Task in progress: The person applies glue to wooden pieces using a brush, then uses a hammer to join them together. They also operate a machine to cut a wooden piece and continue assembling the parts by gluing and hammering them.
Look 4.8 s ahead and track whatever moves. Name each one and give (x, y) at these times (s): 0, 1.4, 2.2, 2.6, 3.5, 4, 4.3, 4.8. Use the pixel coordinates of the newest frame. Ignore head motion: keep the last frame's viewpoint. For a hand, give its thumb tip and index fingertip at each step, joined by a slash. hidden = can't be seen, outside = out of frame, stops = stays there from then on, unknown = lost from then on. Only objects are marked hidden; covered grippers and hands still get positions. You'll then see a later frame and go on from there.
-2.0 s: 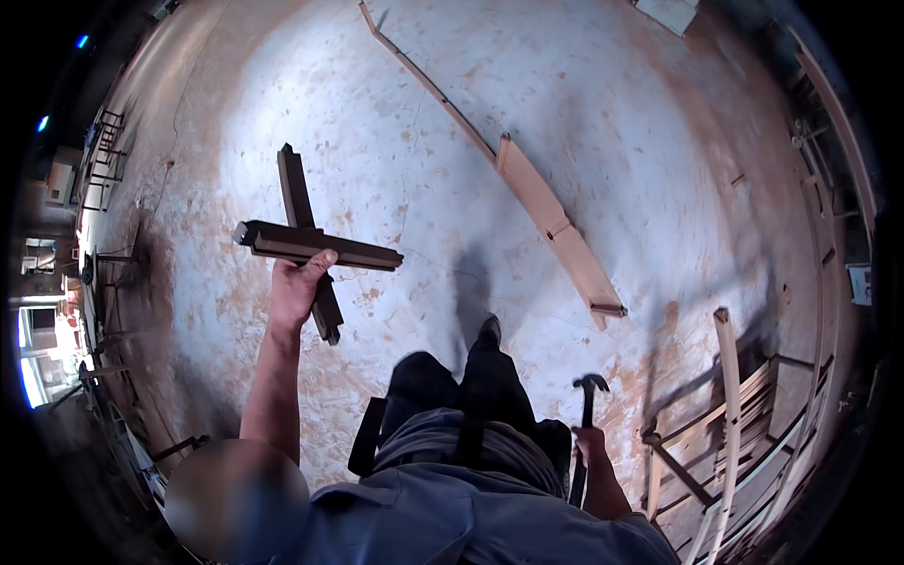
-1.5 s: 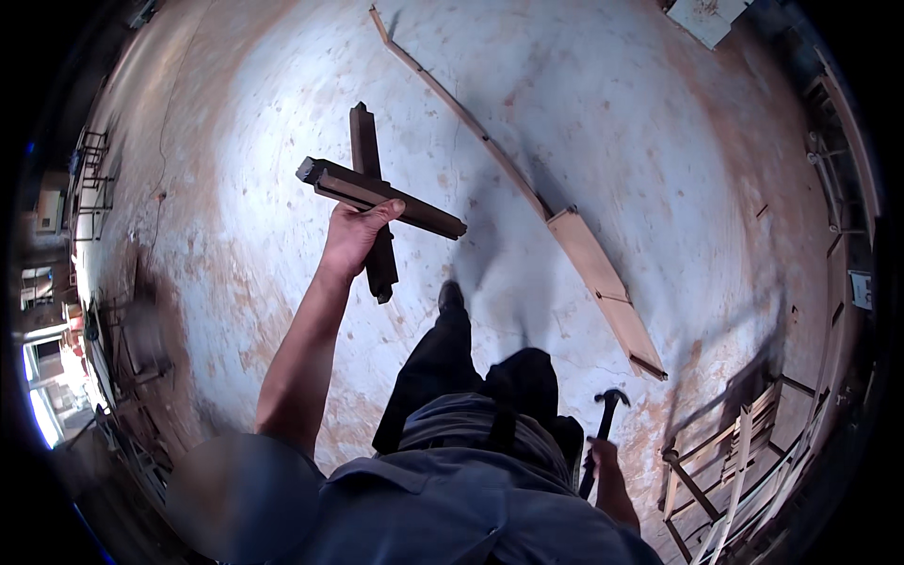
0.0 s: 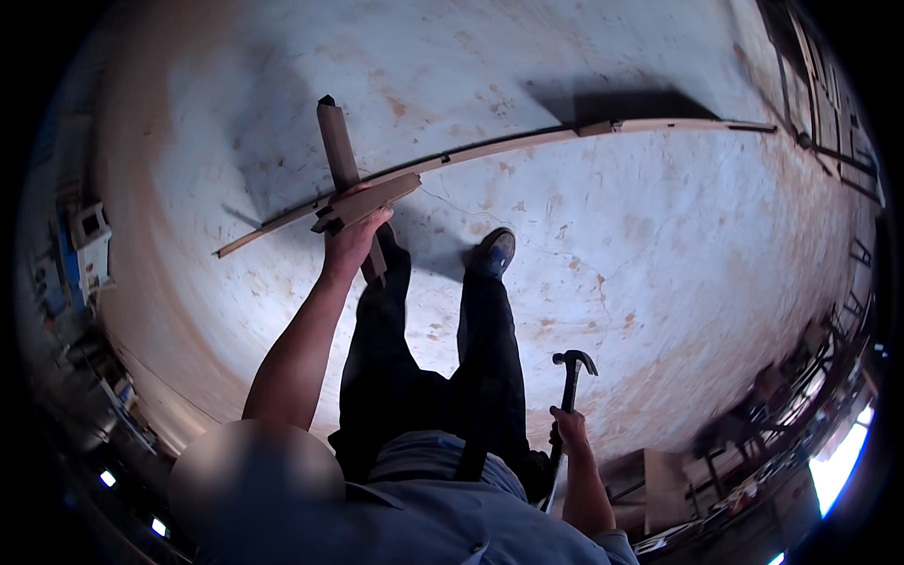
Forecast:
claw hammer: (568, 401) (488, 344) (456, 272) (437, 238) (442, 234) (447, 235) (445, 235) (453, 238)
short dark wooden rail with tenons: (369, 203) (421, 163) (433, 172) stops
short dark wooden rail with tenons: (350, 189) (411, 155) (422, 158) stops
left hand: (387, 212)/(369, 187) (428, 175)/(422, 158) (438, 182)/(434, 165) (439, 185)/(438, 165) (439, 187)/(438, 166) (441, 185)/(438, 166) stops
right hand: (552, 409)/(558, 419) (469, 350)/(474, 364) (450, 280)/(461, 276) (434, 248)/(451, 248) (439, 244)/(461, 249) (442, 245)/(463, 247) stops

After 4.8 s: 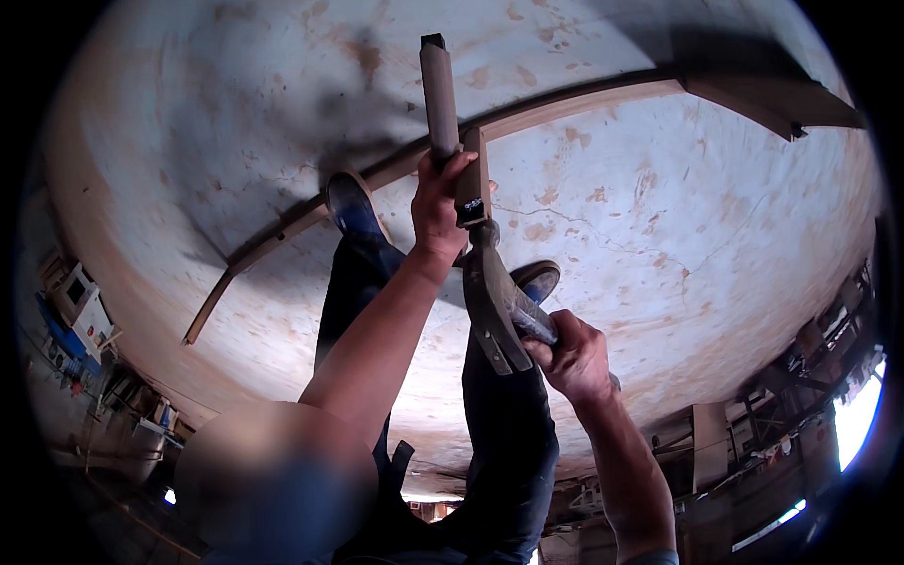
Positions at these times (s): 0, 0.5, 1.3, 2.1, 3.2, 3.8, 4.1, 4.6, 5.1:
claw hammer: (525, 316) (585, 381) (515, 424) (526, 391) (492, 441) (501, 452) (426, 436) (354, 417) (353, 406)
short dark wooden rail with tenons: (445, 144) (356, 147) (225, 263) (242, 320) (134, 389) (186, 340) (235, 310) (258, 291) (275, 289)
left hand: (489, 190)/(477, 159) (376, 167)/(356, 127) (216, 270)/(236, 266) (225, 312)/(248, 304) (147, 400)/(129, 369) (199, 348)/(178, 330) (248, 320)/(230, 303) (269, 308)/(257, 288) (283, 304)/(277, 288)
right hand: (519, 346)/(551, 337) (561, 400)/(579, 407) (503, 448)/(520, 459) (520, 410)/(533, 422) (482, 471)/(520, 462) (488, 461)/(503, 470) (409, 447)/(429, 458) (339, 434)/(358, 436) (341, 426)/(359, 427)

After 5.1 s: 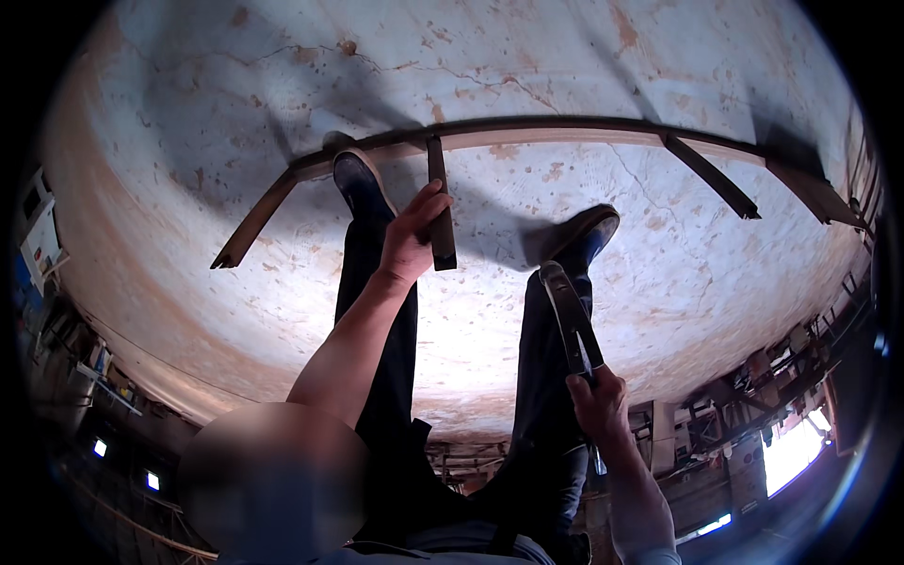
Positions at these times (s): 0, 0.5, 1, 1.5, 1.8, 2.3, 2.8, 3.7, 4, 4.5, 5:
claw hammer: (583, 353) (501, 333) (483, 335) (487, 312) (498, 286) (500, 315) (496, 302) (491, 307) (489, 315) (491, 311) (512, 335)
short dark wooden rail with tenons: (439, 202) (426, 193) stops
left hand: (442, 224)/(447, 201) (429, 207)/(438, 188) (432, 217)/(435, 187) (424, 207)/(434, 179) (431, 211)/(435, 180) (427, 207)/(433, 180) (425, 210)/(433, 183) (425, 206)/(434, 182) (427, 207)/(435, 184) (426, 204)/(434, 184) (414, 198)/(421, 175)
right hand: (567, 378)/(581, 377) (508, 363)/(536, 345) (492, 347)/(519, 325) (486, 336)/(519, 319) (497, 313)/(530, 305) (507, 332)/(536, 312) (490, 324)/(526, 306) (491, 332)/(522, 311) (490, 333)/(522, 314) (487, 334)/(521, 316) (515, 359)/(547, 346)

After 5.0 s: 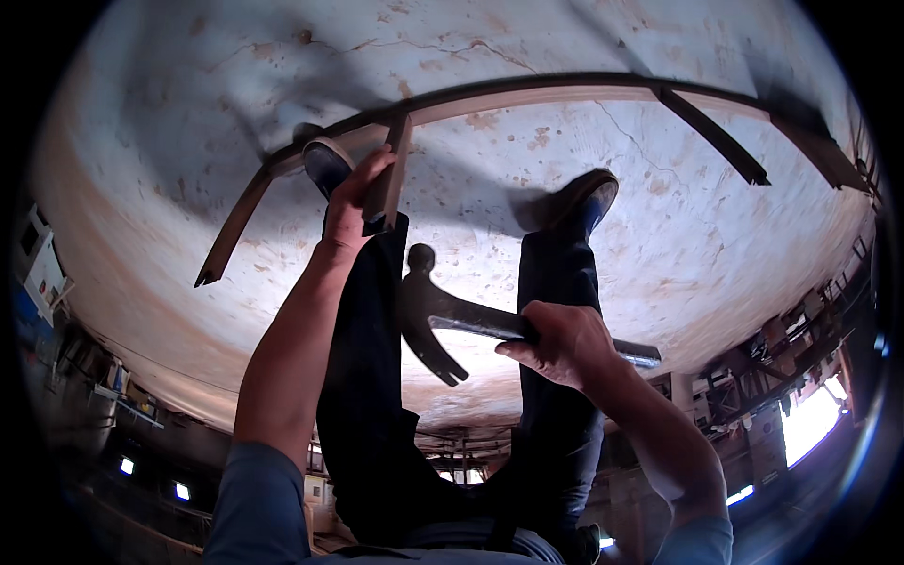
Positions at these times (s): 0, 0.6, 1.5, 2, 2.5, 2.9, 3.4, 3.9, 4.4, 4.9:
claw hammer: (497, 323) (611, 318) (676, 335) (685, 337) (728, 226) (700, 178) (707, 175) (713, 181) (724, 275) (710, 268)
short dark wooden rail with tenons: (390, 172) (388, 172) (387, 152) stops
left hand: (383, 182)/(390, 156) (354, 183)/(364, 156) (237, 301)/(207, 279) (676, 87)/(645, 83) (696, 105)/(709, 133) (703, 118)/(704, 135) (703, 117)/(706, 139) (693, 113)/(700, 136) (684, 108)/(694, 131) (685, 110)/(693, 131)
right hand: (501, 351)/(538, 333) (608, 337)/(621, 340) (673, 330)/(666, 347) (683, 330)/(677, 349) (731, 228)/(718, 239) (706, 158)/(692, 175) (707, 156)/(699, 177) (714, 180)/(709, 196) (710, 287)/(711, 279) (706, 280)/(707, 274)

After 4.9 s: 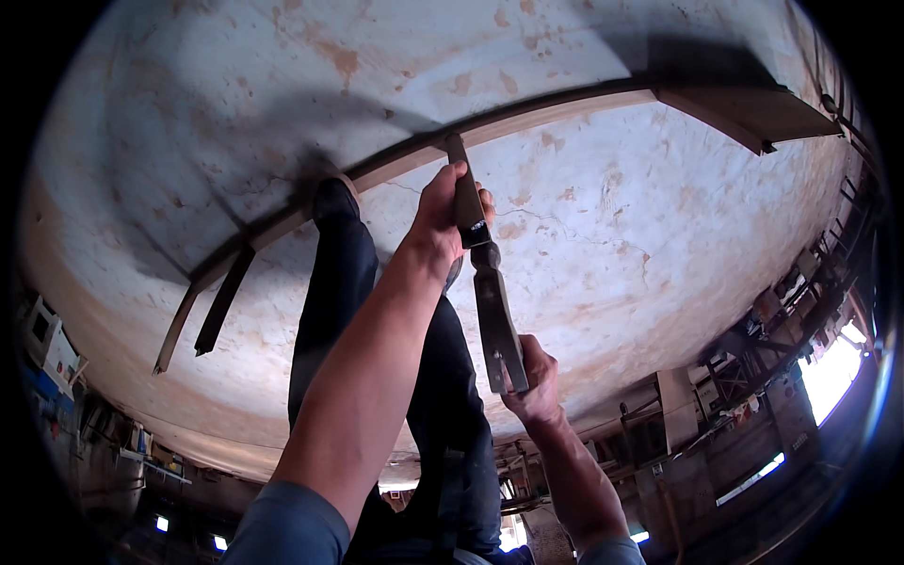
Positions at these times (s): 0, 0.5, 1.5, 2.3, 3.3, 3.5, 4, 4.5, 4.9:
claw hammer: (508, 342) (507, 339) (527, 420) (446, 521) (590, 473) (610, 463) (680, 475) (684, 458) (682, 453)
left hand: (460, 161)/(475, 182) (460, 158)/(475, 184) (341, 194)/(333, 207) (449, 424)/(429, 349) (741, 373)/(747, 347) (727, 385)/(729, 364) (741, 357)/(740, 346) (741, 377)/(744, 366) (719, 405)/(720, 399)
right hand: (493, 360)/(507, 348) (489, 355)/(506, 346) (493, 411)/(495, 417) (424, 492)/(407, 501) (586, 433)/(574, 437) (594, 440)/(586, 445) (665, 458)/(661, 458) (673, 444)/(669, 444) (672, 442)/(666, 442)

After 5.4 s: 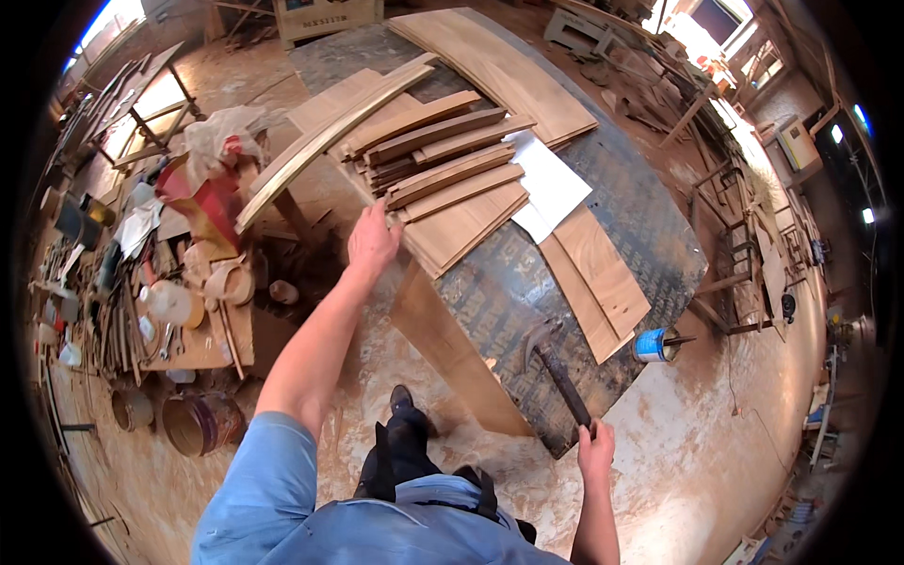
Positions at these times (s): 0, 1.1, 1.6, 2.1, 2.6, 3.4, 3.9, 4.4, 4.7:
claw hammer: (564, 384) (502, 501) hidden hidden hidden hidden hidden hidden hidden
light wooden strip: (449, 174) (357, 523) outside outside outside hidden hidden hidden hidden
left hand: (398, 226)/(384, 204) outside/(342, 551) outside outside outside unknown
right hand: (583, 429)/(591, 426) (349, 518)/(343, 506) outside/(262, 561) (219, 508)/(227, 507) (134, 498)/(140, 498) (67, 451)/(69, 453) (75, 452)/(79, 453) unknown

